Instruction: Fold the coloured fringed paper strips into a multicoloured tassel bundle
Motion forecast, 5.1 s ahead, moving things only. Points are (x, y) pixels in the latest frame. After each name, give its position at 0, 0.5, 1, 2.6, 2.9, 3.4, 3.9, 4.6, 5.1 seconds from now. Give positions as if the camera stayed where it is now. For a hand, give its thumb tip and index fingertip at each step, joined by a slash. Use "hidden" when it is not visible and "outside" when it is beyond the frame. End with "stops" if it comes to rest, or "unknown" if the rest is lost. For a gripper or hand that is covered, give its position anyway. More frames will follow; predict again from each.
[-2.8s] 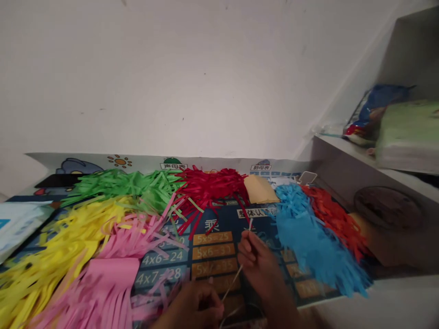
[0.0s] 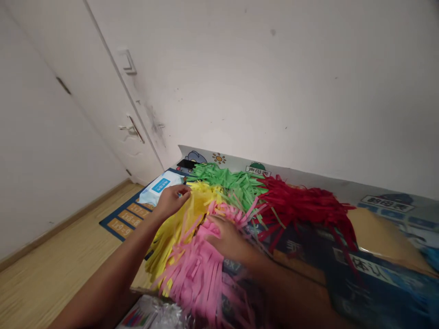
yellow fringed paper strip: (187, 203) (182, 200) (182, 185) (307, 281) (302, 286) (303, 281) (296, 276) (297, 276) (301, 274)
left hand: (188, 193)/(189, 194) (184, 179)/(181, 174) (178, 154)/(181, 151) (295, 289)/(301, 281) (290, 295)/(294, 291) (280, 289)/(291, 279) (277, 258)/(274, 263) (280, 256)/(275, 257) (285, 280)/(284, 275)
right hand: (204, 235)/(204, 216) (187, 233)/(196, 214) (190, 234)/(192, 221) unknown

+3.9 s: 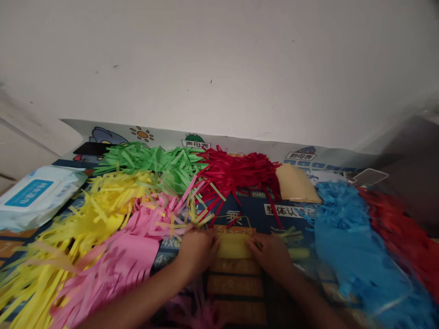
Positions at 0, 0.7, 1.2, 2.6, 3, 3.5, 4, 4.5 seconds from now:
yellow fringed paper strip: (233, 247) (234, 247) (237, 244) (234, 237) (233, 234) (233, 236) stops
left hand: (216, 238)/(214, 243) (218, 234)/(215, 236) (223, 256)/(222, 251) (217, 238)/(219, 238) (224, 239)/(223, 241) (218, 240)/(217, 243) (222, 242)/(220, 238) (219, 236)/(219, 241)
right hand: (249, 239)/(253, 249) (255, 237)/(257, 245) (254, 259)/(245, 248) (246, 238)/(247, 238) (238, 239)/(237, 236) (249, 238)/(252, 240) stops

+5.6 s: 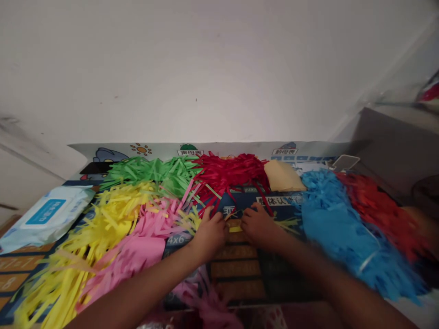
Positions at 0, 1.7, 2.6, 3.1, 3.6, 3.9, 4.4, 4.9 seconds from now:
yellow fringed paper strip: (235, 228) (234, 229) (236, 279) (218, 263) (203, 260) (225, 272) (225, 287) (224, 288)
left hand: (225, 231)/(226, 234) (228, 235)/(228, 238) (230, 258)/(236, 264) (214, 240)/(216, 244) (202, 222)/(201, 235) (222, 240)/(227, 247) (227, 254)/(230, 263) (232, 261)/(230, 254)
right hand: (242, 231)/(242, 229) (238, 232)/(241, 236) (235, 256)/(240, 256) (257, 197)/(254, 198) (263, 186)/(261, 187) (233, 244)/(233, 243) (238, 253)/(238, 255) (238, 257)/(238, 256)

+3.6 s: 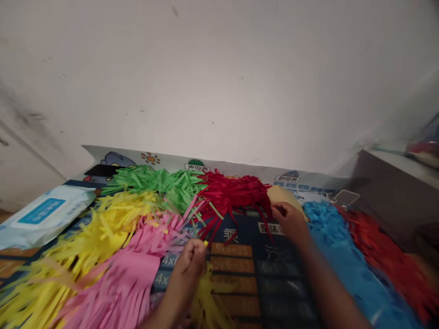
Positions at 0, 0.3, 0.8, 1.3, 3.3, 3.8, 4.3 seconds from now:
yellow fringed paper strip: (205, 288) (229, 305) (228, 324) (227, 325) (227, 278) (219, 300) outside
thin white ribbon: (378, 320) (378, 320) (378, 320) (378, 320) (378, 320) (379, 311) hidden
left hand: (208, 243)/(204, 258) (228, 266)/(231, 274) (232, 283)/(235, 294) (237, 292)/(234, 284) (250, 309)/(251, 312) unknown
right hand: (268, 210)/(266, 211) (238, 272)/(237, 271) (242, 284)/(242, 285) (242, 288)/(243, 287) (254, 308)/(248, 311) (387, 268)/(388, 276) unknown

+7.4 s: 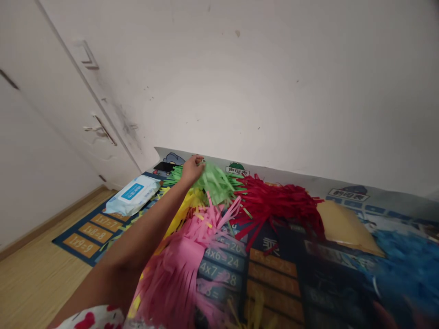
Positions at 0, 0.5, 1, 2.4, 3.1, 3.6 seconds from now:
green fringed paper strip: (215, 181) (221, 182) (214, 186) (201, 220) (219, 208) (181, 182)
left hand: (207, 159)/(205, 158) (226, 161)/(223, 153) (213, 165)/(211, 154) (186, 198)/(192, 190) (224, 224)/(227, 207) (177, 166)/(177, 169)

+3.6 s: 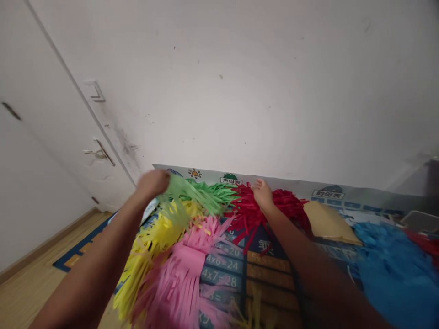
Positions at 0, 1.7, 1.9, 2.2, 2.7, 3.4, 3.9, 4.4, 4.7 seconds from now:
green fringed paper strip: (182, 192) (284, 277) (279, 289) (283, 287) (272, 280) (270, 278) (279, 277) (277, 274) (270, 273)
left hand: (178, 179)/(178, 181) (265, 289)/(268, 276) (272, 303)/(272, 283) (272, 300)/(272, 287) (256, 282)/(256, 283) (254, 269)/(250, 275) (259, 276)/(262, 277) (260, 279)/(259, 276) (254, 269)/(258, 275)
right hand: (247, 178)/(248, 175) (384, 279)/(351, 255) unknown

